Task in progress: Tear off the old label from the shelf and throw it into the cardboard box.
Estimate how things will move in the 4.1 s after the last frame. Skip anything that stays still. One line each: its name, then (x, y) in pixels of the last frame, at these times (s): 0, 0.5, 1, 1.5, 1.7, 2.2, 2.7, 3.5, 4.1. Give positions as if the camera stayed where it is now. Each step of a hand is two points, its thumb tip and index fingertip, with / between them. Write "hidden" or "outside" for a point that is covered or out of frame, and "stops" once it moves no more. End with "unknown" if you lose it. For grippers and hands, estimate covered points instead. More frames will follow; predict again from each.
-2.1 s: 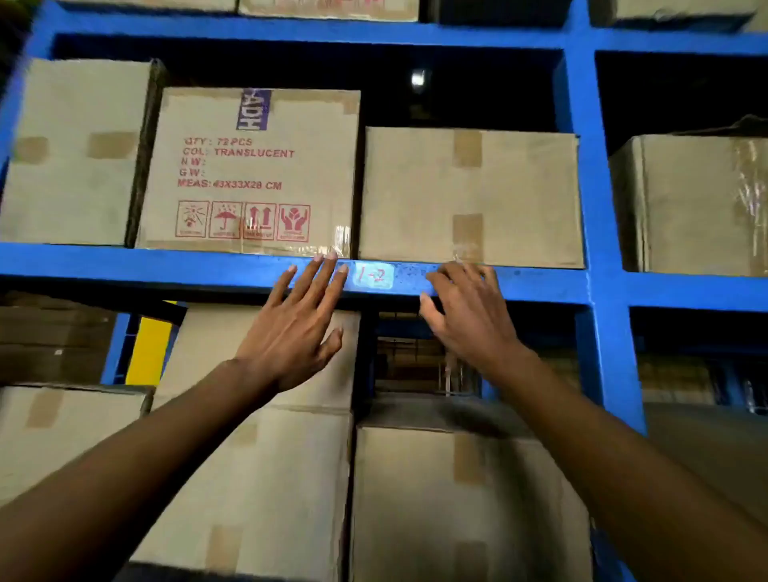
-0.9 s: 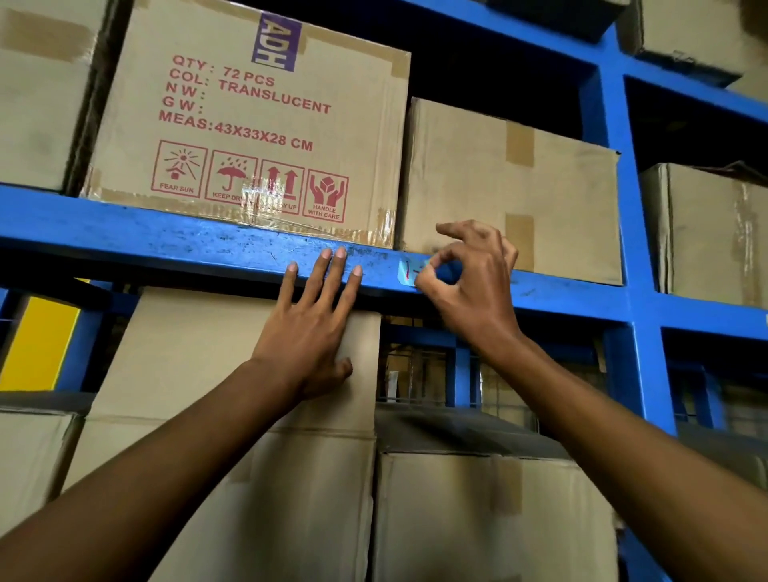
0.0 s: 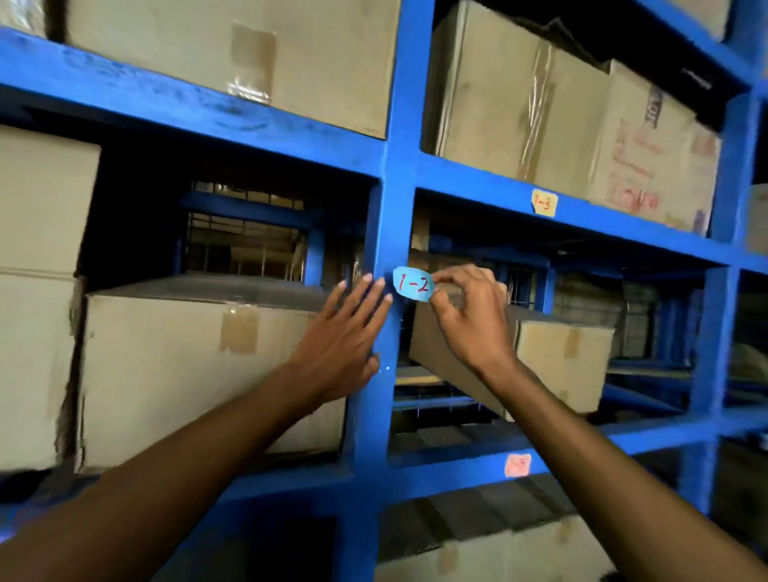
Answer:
light blue 1-2 label: (413, 284) (418, 467) outside outside outside stops
purple 1-4 label: hidden (16, 557) (16, 557) (16, 557) (16, 557) (16, 557) (16, 557) outside outside
left hand: (375, 355)/(379, 299) (353, 563)/(358, 484) outside outside outside outside outside outside outside/(108, 527)
right hand: (435, 290)/(429, 279) (440, 474)/(433, 466) outside outside outside outside outside/(133, 566) (29, 553)/(42, 548) (216, 570)/(205, 567)

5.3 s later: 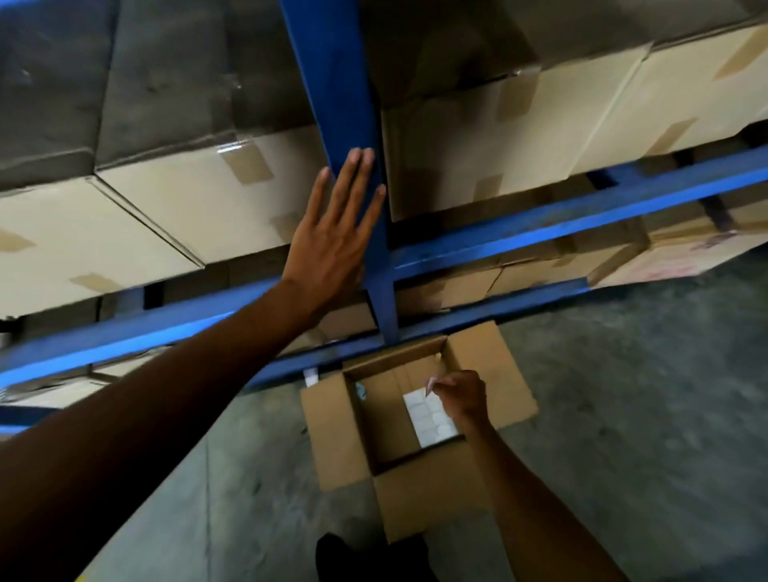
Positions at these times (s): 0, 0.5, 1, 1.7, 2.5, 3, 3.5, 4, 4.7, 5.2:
purple 1-4 label: (431, 385) (394, 399) stops
pale orange 1-3 label: hidden hidden hidden hidden hidden hidden hidden outside (424, 369) (342, 346)
right hand: (435, 382)/(434, 388) (447, 379)/(446, 387) (462, 303)/(457, 310) unknown

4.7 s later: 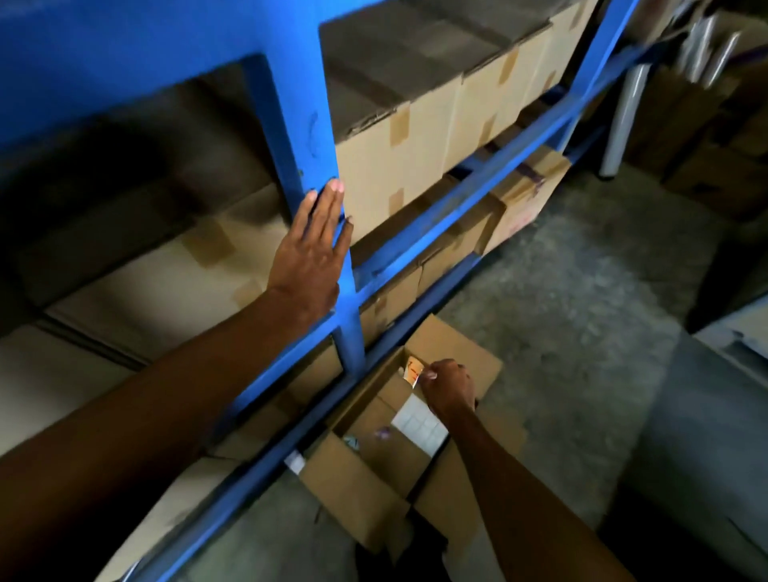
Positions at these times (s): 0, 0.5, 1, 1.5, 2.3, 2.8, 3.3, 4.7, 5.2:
pale orange 1-3 label: (413, 371) (321, 401) stops
salmon pink 1-5 label: outside outside outside outside outside outside outside (415, 341) (410, 384)
left hand: (343, 276)/(346, 207) (343, 281)/(351, 209) (349, 282)/(355, 209) (461, 83)/outside (466, 15)/outside (457, 30)/outside (470, 25)/outside (335, 318)/(342, 268) unknown
right hand: (427, 374)/(423, 382) (437, 379)/(437, 391) (440, 357)/(438, 359) (547, 63)/(538, 75) outside outside outside (430, 344)/(432, 354) unknown

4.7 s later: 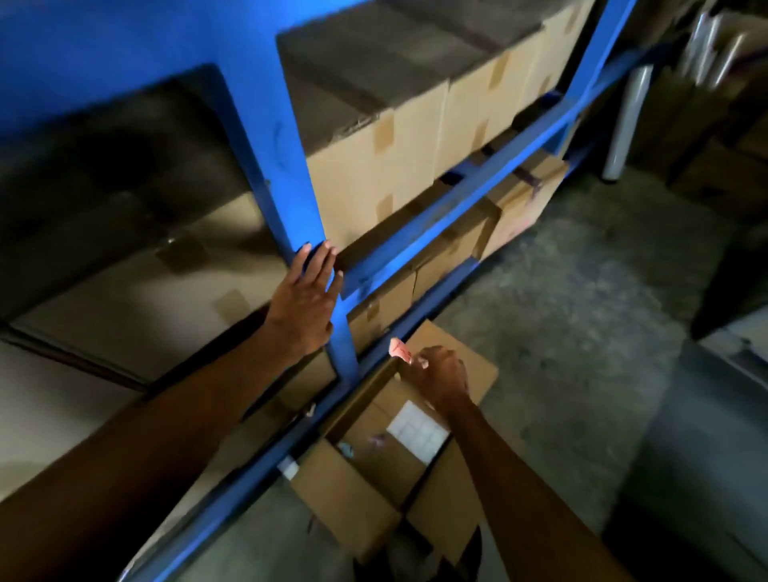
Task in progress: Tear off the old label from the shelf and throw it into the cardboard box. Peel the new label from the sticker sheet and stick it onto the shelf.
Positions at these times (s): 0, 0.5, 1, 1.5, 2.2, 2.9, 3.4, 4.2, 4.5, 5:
salmon pink 1-5 label: (400, 350) (395, 395) (390, 436) (390, 436) hidden hidden hidden hidden hidden hidden
multicolored sticker sheet: hidden hidden hidden hidden outside outside outside (355, 280) hidden hidden
lime green 1-2 label: hidden hidden hidden hidden outside outside outside (221, 46) hidden hidden
blue 1-4 label: hidden hidden hidden hidden outside outside outside (270, 195) hidden hidden

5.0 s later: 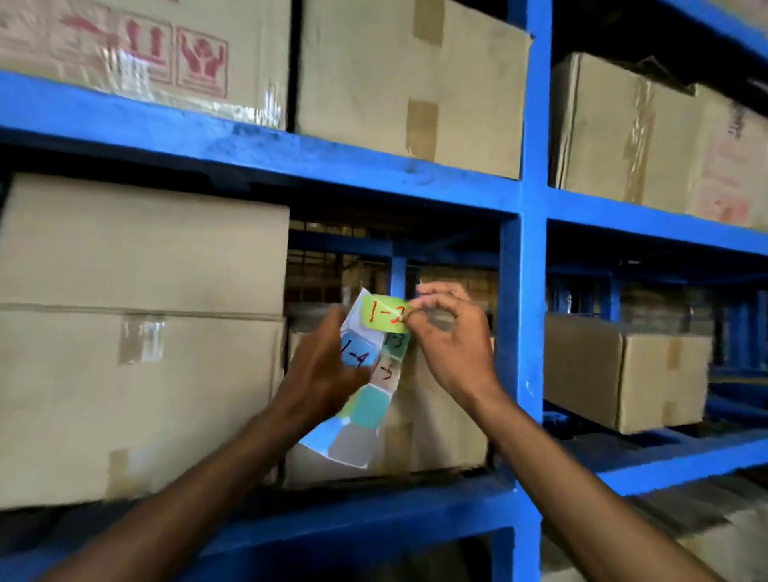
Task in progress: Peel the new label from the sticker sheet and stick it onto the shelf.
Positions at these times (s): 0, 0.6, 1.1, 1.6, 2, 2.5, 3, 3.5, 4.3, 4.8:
multicolored sticker sheet: (360, 382) (329, 272) (315, 270) (313, 274) (313, 269) (306, 262) (309, 282) (325, 307) (299, 393) (306, 528)
lime green 1-2 label: (385, 313) (385, 162) (377, 172) stops
blue 1-4 label: (356, 352) (341, 239) hidden hidden hidden hidden hidden (303, 274) (302, 354) (364, 402)
left hand: (380, 369)/(359, 330) (345, 247)/(372, 144) (330, 250)/(361, 162) (325, 251)/(361, 162) (328, 246)/(359, 160) (325, 235)/(359, 146) (330, 262)/(360, 171) (336, 292)/(309, 229) (310, 386)/(294, 273) (303, 523)/(303, 405)
right hand: (404, 314)/(402, 312) (402, 160)/(396, 161) (398, 166)/(392, 168) (394, 165)/(395, 166) (415, 169)/(412, 151) (408, 207)/(397, 152) (404, 240)/(391, 178) (353, 265)/(346, 261) (310, 337)/(315, 347) (385, 393)/(377, 397)

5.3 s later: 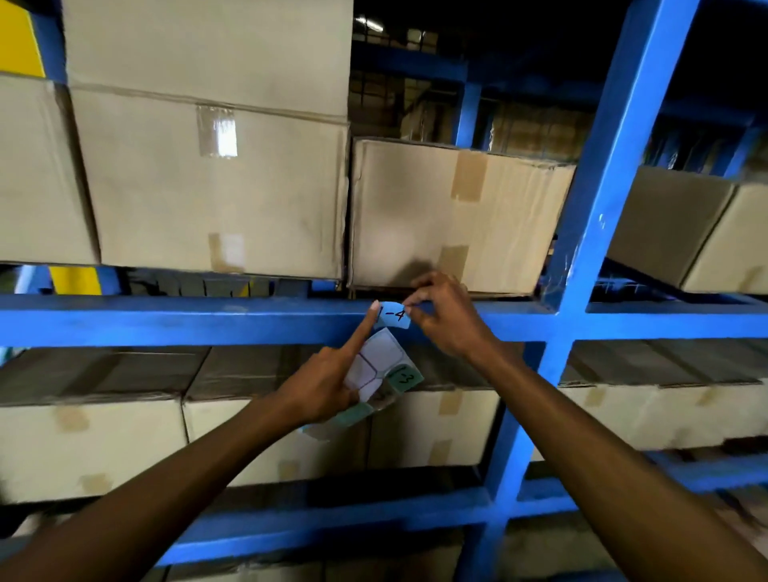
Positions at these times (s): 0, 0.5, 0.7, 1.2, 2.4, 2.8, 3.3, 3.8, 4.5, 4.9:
multicolored sticker sheet: (370, 382) (350, 393) (351, 386) (348, 387) (329, 388) (335, 387) (449, 401) (659, 334) (718, 261) (720, 256)
blue 1-4 label: (392, 316) (377, 330) stops
left hand: (365, 389)/(372, 300) (350, 397)/(363, 318) (345, 395)/(363, 321) (344, 398)/(362, 322) (323, 391)/(360, 331) (323, 394)/(353, 333) (439, 398)/(434, 341) (658, 331)/(634, 289) (725, 240)/(722, 192) (728, 229)/(702, 137)
right hand: (407, 305)/(403, 303) (388, 321)/(386, 317) (388, 321)/(387, 316) (388, 317)/(389, 314) (394, 333)/(403, 305) (400, 315)/(404, 298) (508, 323)/(500, 319) (701, 282)/(697, 265) (765, 199)/(760, 199) (751, 191)/(747, 172)

